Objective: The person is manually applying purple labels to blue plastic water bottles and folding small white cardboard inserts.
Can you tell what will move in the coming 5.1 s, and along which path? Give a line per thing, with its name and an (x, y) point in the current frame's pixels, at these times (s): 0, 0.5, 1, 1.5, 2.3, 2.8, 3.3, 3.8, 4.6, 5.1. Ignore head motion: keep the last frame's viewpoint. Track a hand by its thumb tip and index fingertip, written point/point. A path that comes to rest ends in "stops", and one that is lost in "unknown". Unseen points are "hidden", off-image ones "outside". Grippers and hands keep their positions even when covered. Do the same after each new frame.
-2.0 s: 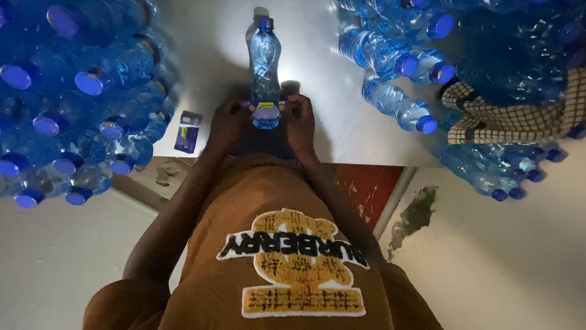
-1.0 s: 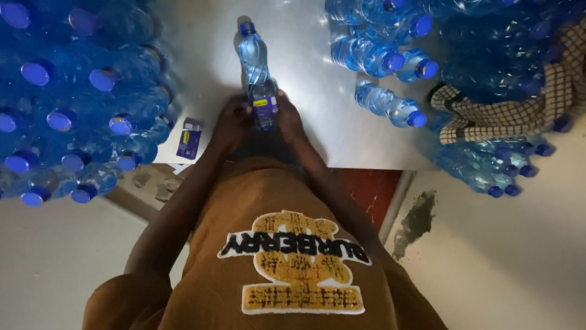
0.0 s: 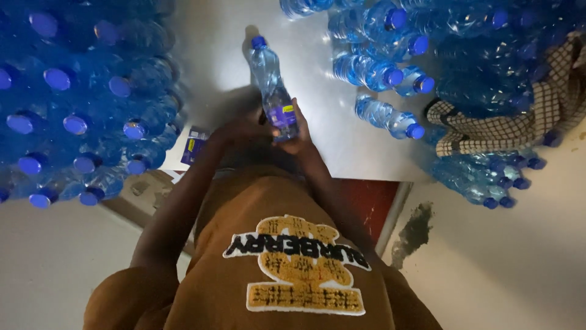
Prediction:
blue plastic water bottle: (274, 90) (258, 38) hidden hidden hidden hidden hidden hidden hidden hidden
purple label: hidden hidden hidden hidden (202, 145) (258, 137) (280, 163) (296, 180) (303, 187) (320, 183)
left hand: (283, 131)/(280, 106) (272, 50)/(250, 22) unknown
right hand: (297, 99)/(272, 111) (289, 77)/(286, 46) (293, 107)/(295, 95) (261, 129)/(262, 110) (215, 128)/(204, 125) (275, 143)/(272, 127) (294, 167)/(289, 157) (295, 186)/(295, 181) (324, 193)/(323, 192) (331, 180)/(329, 182)

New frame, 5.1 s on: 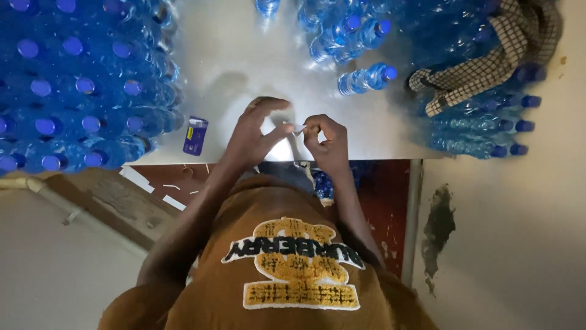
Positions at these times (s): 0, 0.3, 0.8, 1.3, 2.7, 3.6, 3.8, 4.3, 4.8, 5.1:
blue plastic water bottle: (331, 41) (331, 41) (331, 41) (331, 41) (331, 41) (334, 54) (288, 67) (274, 86) stops
purple label: (298, 129) (294, 123) (289, 122) (285, 120) (269, 54) (325, 111) (304, 115) (272, 101) (274, 104) (272, 106)
left hand: (290, 123)/(286, 110) (293, 118)/(297, 117) (284, 111)/(290, 113) (280, 112)/(287, 114) (264, 88)/(266, 72) (333, 66)/(328, 39) (308, 77)/(290, 63) (261, 80)/(254, 84) (270, 98)/(260, 101) (267, 99)/(259, 102)
right hand: (308, 126)/(305, 126) (303, 122)/(299, 116) (302, 117)/(295, 115) (295, 117)/(289, 112) (300, 113)/(300, 116) (338, 110)/(334, 110) (318, 108)/(316, 106) (283, 101)/(285, 94) (282, 103)/(291, 100) (285, 104)/(293, 101)

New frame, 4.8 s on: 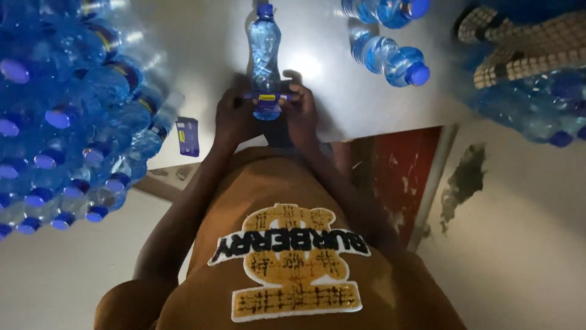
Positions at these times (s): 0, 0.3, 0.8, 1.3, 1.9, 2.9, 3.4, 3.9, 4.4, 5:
blue plastic water bottle: (266, 60) (266, 60) (266, 60) (261, 67) (261, 63) (265, 59) (216, 42) outside hidden hidden
purple label: (266, 99) (265, 99) (265, 99) (260, 101) (261, 98) (277, 86) (237, 93) hidden hidden hidden
left hand: (259, 99)/(250, 93) (257, 96)/(249, 92) (256, 95)/(251, 94) (254, 94)/(249, 89) (255, 92)/(253, 85) (278, 99)/(276, 84) (232, 54)/(200, 41) outside (209, 83)/(171, 59) (175, 191)/(164, 174)
right hand: (276, 96)/(289, 84) (280, 95)/(292, 85) (279, 94)/(290, 85) (271, 88)/(269, 80) (277, 79)/(272, 78) (291, 82)/(276, 86) (233, 103)/(245, 53) (260, 121)/(261, 85) (213, 110)/(213, 98) (192, 125)/(189, 124)

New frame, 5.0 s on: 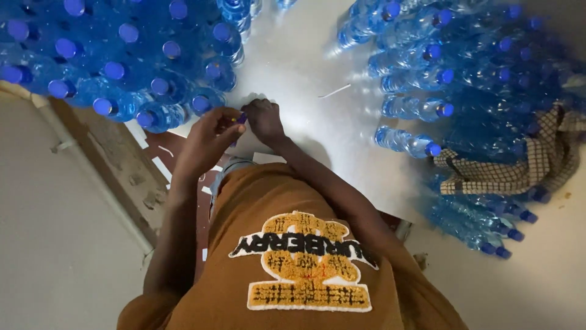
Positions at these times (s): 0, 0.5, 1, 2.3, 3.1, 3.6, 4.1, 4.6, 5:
blue plastic water bottle: (364, 25) (364, 25) (364, 25) (364, 25) (364, 25) (364, 25) (364, 25) (364, 25) (362, 37)
purple label: (241, 120) (297, 108) (334, 108) (354, 147) (345, 135) (350, 138) (345, 46) (369, 100) (343, 112)
left hand: (244, 130)/(241, 114) (292, 107)/(293, 95) (334, 117)/(329, 109) (361, 137)/(364, 140) (345, 119)/(349, 120) (354, 125)/(358, 129) (330, 68)/(329, 60) (351, 82)/(349, 50) (364, 55)/(358, 28)
right hand: (246, 112)/(243, 110) (309, 114)/(301, 107) (335, 115)/(332, 121) (369, 142)/(359, 143) (373, 143)/(365, 142) (367, 133)/(365, 126) (319, 139)/(323, 137) (360, 121)/(368, 123) (353, 126)/(354, 125)

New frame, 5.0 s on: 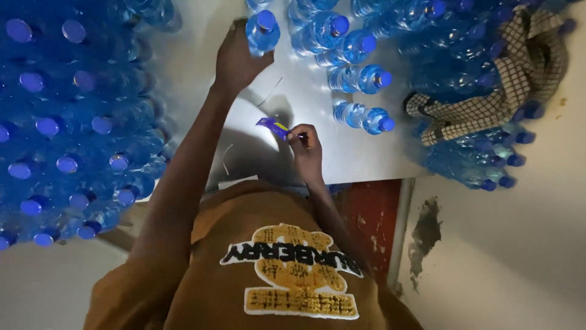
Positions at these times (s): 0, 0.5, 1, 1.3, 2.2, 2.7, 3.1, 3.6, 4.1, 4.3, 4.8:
blue plastic water bottle: (262, 35) (246, 100) (249, 100) (249, 100) (244, 102) (244, 101) (254, 102) (246, 101) (162, 69) (154, 57) (151, 48)
purple label: (275, 127) (250, 136) (251, 129) (251, 130) (246, 130) (250, 125) (265, 122) (252, 131) hidden hidden hidden
left hand: (272, 54)/(253, 28) (234, 104)/(233, 105) (246, 128)/(239, 126) (245, 129)/(238, 130) (240, 127)/(241, 125) (242, 119)/(238, 118) (261, 117)/(259, 116) (258, 118)/(253, 107) (185, 69)/(145, 61) (163, 51)/(131, 54) (211, 93)/(168, 79)
right hand: (291, 137)/(292, 135) (266, 131)/(271, 123) (263, 124)/(271, 118) (264, 124)/(273, 117) (258, 117)/(258, 117) (267, 114)/(252, 118) (277, 120)/(260, 126) (264, 119)/(255, 115) (227, 119)/(229, 102) (239, 138)/(242, 120) (196, 154)/(188, 143)

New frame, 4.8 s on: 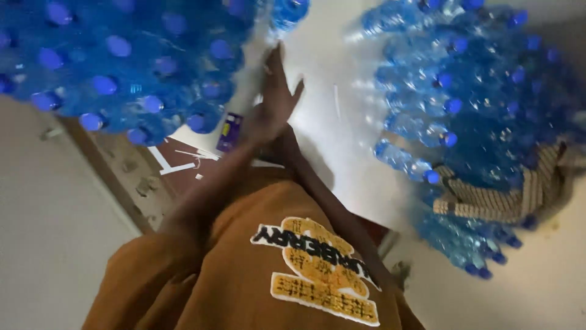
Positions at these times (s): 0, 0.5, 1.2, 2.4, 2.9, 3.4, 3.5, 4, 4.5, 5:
purple label: hidden (232, 140) hidden (317, 131) (326, 131) (355, 141) (344, 141) (346, 152) (337, 134) (349, 93)
left hand: (303, 77)/(279, 45) (312, 126)/(310, 100) (273, 111)/(264, 86) (326, 140)/(316, 136) (339, 146)/(327, 142) (330, 153)/(327, 133) (345, 149)/(344, 135) (350, 158)/(351, 152) (353, 157)/(357, 153) (341, 124)/(338, 120)
right hand: (260, 121)/(258, 108) (241, 119)/(241, 101) (265, 116)/(264, 111) (320, 139)/(319, 140) (327, 144)/(327, 143) (368, 148)/(366, 149) (360, 150)/(358, 148) (358, 162)/(357, 151) (369, 165)/(363, 157) (318, 167)/(330, 146)

